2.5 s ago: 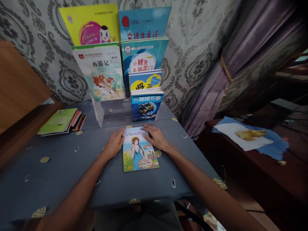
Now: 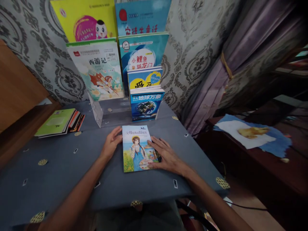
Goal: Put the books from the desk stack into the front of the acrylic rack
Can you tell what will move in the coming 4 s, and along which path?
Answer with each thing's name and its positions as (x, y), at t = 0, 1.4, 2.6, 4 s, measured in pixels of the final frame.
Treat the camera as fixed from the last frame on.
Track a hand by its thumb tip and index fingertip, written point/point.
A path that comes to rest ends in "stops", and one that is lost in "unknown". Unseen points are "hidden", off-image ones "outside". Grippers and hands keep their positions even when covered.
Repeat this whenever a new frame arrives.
light blue book with girl in straw hat: (139, 149) (131, 138) (132, 136) (115, 128)
left hand: (123, 135)/(121, 126) (109, 131)/(118, 128) (133, 143)/(132, 134) (102, 128)/(108, 126)
right hand: (148, 167)/(146, 141) (145, 140)/(140, 133) (142, 136)/(138, 128) (123, 135)/(121, 132)

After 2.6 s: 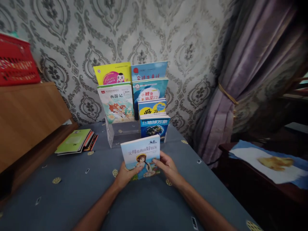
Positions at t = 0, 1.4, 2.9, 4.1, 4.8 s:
light blue book with girl in straw hat: (141, 158) (125, 149) (125, 150) (118, 143) (115, 131)
left hand: (143, 166)/(141, 157) (115, 148)/(119, 147) (119, 155)/(121, 151) (111, 149)/(112, 146) (109, 136)/(108, 134)
right hand: (152, 159)/(148, 151) (133, 157)/(131, 154) (139, 158)/(135, 154) (132, 148)/(128, 147) (131, 135)/(128, 133)

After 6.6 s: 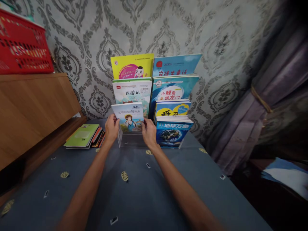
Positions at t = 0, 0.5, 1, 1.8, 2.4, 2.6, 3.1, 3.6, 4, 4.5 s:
left hand: (118, 119)/(118, 118) (118, 116)/(119, 115) (117, 113)/(118, 116) (118, 114)/(118, 114) (117, 110)/(117, 116) (117, 111)/(117, 116) (116, 115)/(116, 117) (100, 134)/(95, 131) (93, 145)/(86, 135) (85, 148)/(84, 140)
right hand: (143, 123)/(140, 119) (142, 125)/(144, 115) (140, 125)/(143, 116) (140, 125)/(143, 115) (141, 125)/(144, 114) (141, 125)/(143, 114) (140, 125)/(144, 114) (139, 126)/(142, 112) (126, 152)/(120, 139) (130, 182)/(122, 171)

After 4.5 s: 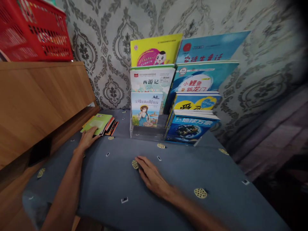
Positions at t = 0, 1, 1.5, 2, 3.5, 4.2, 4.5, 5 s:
green-backed book with boy playing guitar: (97, 124) (104, 140) (107, 142) (115, 152) (177, 181) (215, 194) (221, 194) (215, 191)
left hand: (99, 135)/(98, 128) (121, 138)/(116, 139) (100, 133)/(96, 131) (104, 138)/(102, 137) (144, 164)/(146, 156) (171, 173)/(172, 165) (175, 175)/(176, 168) (177, 176)/(179, 169)
right hand: (141, 171)/(133, 160) (140, 172)/(132, 167) unknown

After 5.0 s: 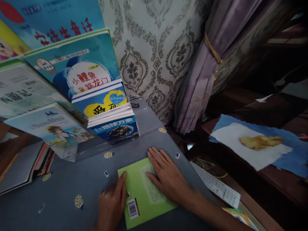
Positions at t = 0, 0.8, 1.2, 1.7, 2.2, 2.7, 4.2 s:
green-backed book with boy playing guitar: (149, 189) (152, 193) (150, 197) (150, 195) (151, 195) (151, 195) outside
left hand: (123, 185)/(126, 173) (121, 184)/(126, 175) (120, 185)/(121, 171) (114, 184)/(118, 170) (112, 184)/(118, 171) (113, 184)/(119, 174) outside/(112, 216)
right hand: (147, 171)/(145, 153) (155, 169)/(151, 151) (134, 182)/(133, 165) (136, 184)/(136, 162) (141, 194)/(139, 170) outside outside

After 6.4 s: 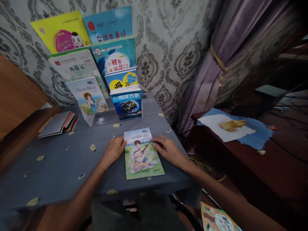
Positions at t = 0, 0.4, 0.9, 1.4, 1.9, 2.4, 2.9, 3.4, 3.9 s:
left hand: (125, 142)/(124, 145) (125, 134)/(126, 133) (125, 135)/(127, 133) (122, 134)/(127, 133) (120, 134)/(126, 132) (119, 134)/(126, 133) (120, 134)/(126, 133) (141, 148)/(143, 140) (154, 177)/(164, 175)
right hand: (153, 144)/(148, 142) (143, 141)/(138, 137) (136, 144)/(137, 132) (143, 140)/(142, 130) (124, 148)/(122, 139) (120, 178)/(118, 161) (144, 137)/(140, 131) (147, 135)/(142, 126) (145, 135)/(141, 128)

